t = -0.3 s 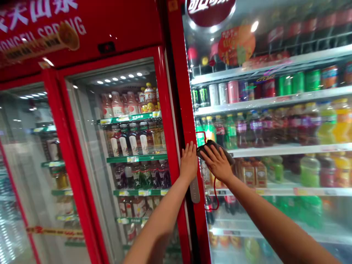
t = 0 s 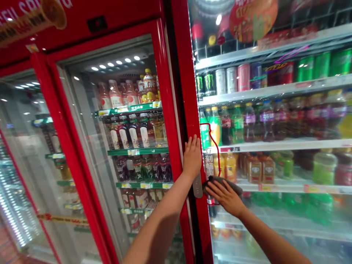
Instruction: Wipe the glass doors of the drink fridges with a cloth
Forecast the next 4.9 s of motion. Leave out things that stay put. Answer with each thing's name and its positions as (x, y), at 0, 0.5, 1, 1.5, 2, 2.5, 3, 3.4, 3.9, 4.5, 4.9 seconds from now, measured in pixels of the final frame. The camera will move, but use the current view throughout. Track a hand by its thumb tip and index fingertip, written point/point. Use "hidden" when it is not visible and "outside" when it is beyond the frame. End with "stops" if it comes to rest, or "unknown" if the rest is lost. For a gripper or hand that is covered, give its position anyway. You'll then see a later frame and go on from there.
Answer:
dark cleaning cloth: (222, 186) (213, 126) (218, 78) (243, 81) (257, 87) (224, 129) (219, 164) (219, 156) (213, 149) (206, 148) (223, 191)
left hand: (197, 151)/(200, 138) (196, 146)/(195, 131) (200, 134)/(198, 117) (206, 127)/(204, 111) (200, 132)/(200, 116) (201, 142)/(196, 124) (200, 148)/(198, 132) (201, 148)/(199, 133) (192, 146)/(191, 132) (191, 153)/(190, 138) (195, 161)/(194, 146)
right hand: (218, 194)/(207, 188) (207, 137)/(196, 129) (204, 89)/(202, 76) (226, 93)/(227, 77) (241, 93)/(248, 75) (219, 137)/(210, 128) (217, 171)/(207, 166) (217, 169)/(209, 159) (214, 160)/(204, 155) (202, 159)/(190, 153) (218, 197)/(207, 197)

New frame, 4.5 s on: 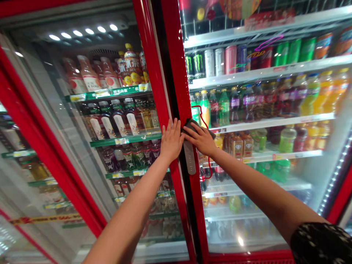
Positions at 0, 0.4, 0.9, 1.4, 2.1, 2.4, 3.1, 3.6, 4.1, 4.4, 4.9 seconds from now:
dark cleaning cloth: (196, 131) (212, 168) (206, 149) (246, 107) outside outside (255, 124) (239, 137) (231, 144) (215, 153) (214, 157)
left hand: (183, 135)/(181, 121) (187, 143)/(185, 129) (196, 137)/(196, 123) (234, 123)/(241, 107) (293, 112)/(309, 96) (289, 116)/(302, 99) (225, 137)/(227, 121) (202, 143)/(205, 127) (196, 146)/(199, 131) (194, 146)/(199, 132) (193, 147)/(199, 132)
right hand: (192, 141)/(181, 136) (207, 173)/(198, 174) (201, 156)/(192, 152) (240, 119)/(238, 106) outside (334, 104)/(351, 89) (242, 132)/(249, 118) (233, 146)/(226, 139) (228, 152)/(219, 148) (213, 162)/(204, 159) (213, 166)/(204, 164)

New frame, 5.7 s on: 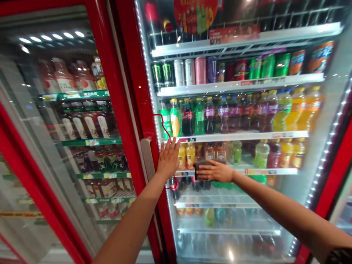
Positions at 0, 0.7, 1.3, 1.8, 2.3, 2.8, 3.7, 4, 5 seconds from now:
dark cleaning cloth: (206, 169) (236, 133) (269, 127) (274, 156) (314, 150) (333, 163) (232, 101) (192, 104) (169, 157)
left hand: (178, 157)/(180, 141) (208, 152)/(210, 135) (232, 152)/(236, 136) (243, 159)/(246, 138) (245, 157)/(251, 136) (245, 156)/(250, 136) (196, 135)/(199, 116) (160, 136)/(159, 116) (144, 158)/(144, 138)
right hand: (210, 174)/(199, 175) (232, 149)/(225, 140) (261, 143)/(257, 131) (271, 163)/(268, 152) (306, 153)/(318, 141) (332, 159)/outside (220, 110)/(224, 92) (183, 112)/(182, 96) (167, 161)/(155, 156)

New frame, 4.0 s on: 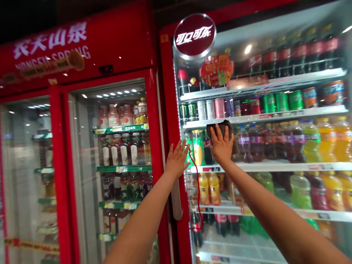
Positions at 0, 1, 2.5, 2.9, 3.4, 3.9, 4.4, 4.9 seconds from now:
dark cleaning cloth: (219, 134) (198, 185) (176, 178) (175, 188) (171, 139) (168, 101) (166, 77) (169, 118)
left hand: (190, 163)/(190, 145) (174, 185)/(176, 165) (159, 179)/(160, 164) (153, 192)/(155, 177) (154, 179)/(154, 166) (156, 143)/(152, 129) (156, 141)/(150, 127) (156, 140)/(151, 126)
right hand: (211, 141)/(211, 127) (196, 190)/(185, 184) (176, 193)/(169, 180) (176, 202)/(168, 188) (174, 147)/(165, 136) (165, 106)/(161, 97) (160, 81)/(158, 72) (164, 124)/(163, 115)

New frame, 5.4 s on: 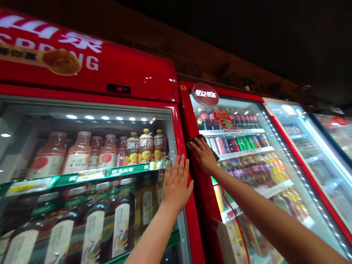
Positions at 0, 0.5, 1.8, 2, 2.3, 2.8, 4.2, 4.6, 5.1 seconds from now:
dark cleaning cloth: (202, 147) (211, 123) (252, 145) (238, 143) (227, 173) (229, 164) (226, 199) (234, 209) (231, 238)
left hand: (193, 179)/(188, 160) (206, 174)/(204, 156) (212, 175)/(209, 159) (212, 175)/(209, 158) (213, 180)/(211, 163) (215, 196)/(212, 175) (210, 235)/(208, 202) (208, 263)/(205, 221) outside/(203, 233)
right hand: (194, 153)/(190, 143) (204, 125)/(204, 118) (249, 139)/(248, 135) (233, 142)/(233, 135) (227, 182)/(220, 172) (223, 172)/(219, 159) (225, 210)/(212, 205) (237, 222)/(226, 207) outside/(227, 243)

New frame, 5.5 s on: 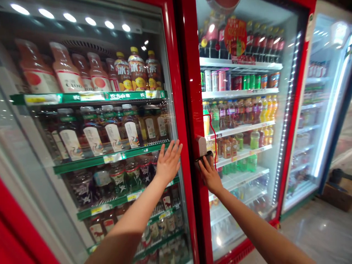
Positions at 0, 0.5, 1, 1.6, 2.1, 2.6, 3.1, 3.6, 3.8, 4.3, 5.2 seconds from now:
dark cleaning cloth: (204, 160) (205, 168) (199, 134) (160, 68) (156, 44) (146, 47) (135, 57) (139, 68) (149, 51) (131, 40) (81, 74)
left hand: (180, 163)/(183, 144) (181, 163)/(183, 144) (180, 164)/(182, 145) (155, 143)/(151, 124) (148, 118)/(140, 97) (148, 119)/(141, 99) (128, 121)/(122, 100) (91, 119)/(81, 96) (91, 119)/(81, 96) (91, 119)/(79, 96) (61, 133)/(50, 109)
right hand: (204, 171)/(198, 160) (207, 182)/(200, 169) (202, 145)/(194, 132) (158, 80)/(151, 65) (150, 60)/(145, 42) (147, 63)/(138, 50) (139, 65)/(133, 56) (134, 83)/(133, 63) (134, 60)/(142, 44) (118, 45)/(119, 27) (82, 89)/(70, 70)

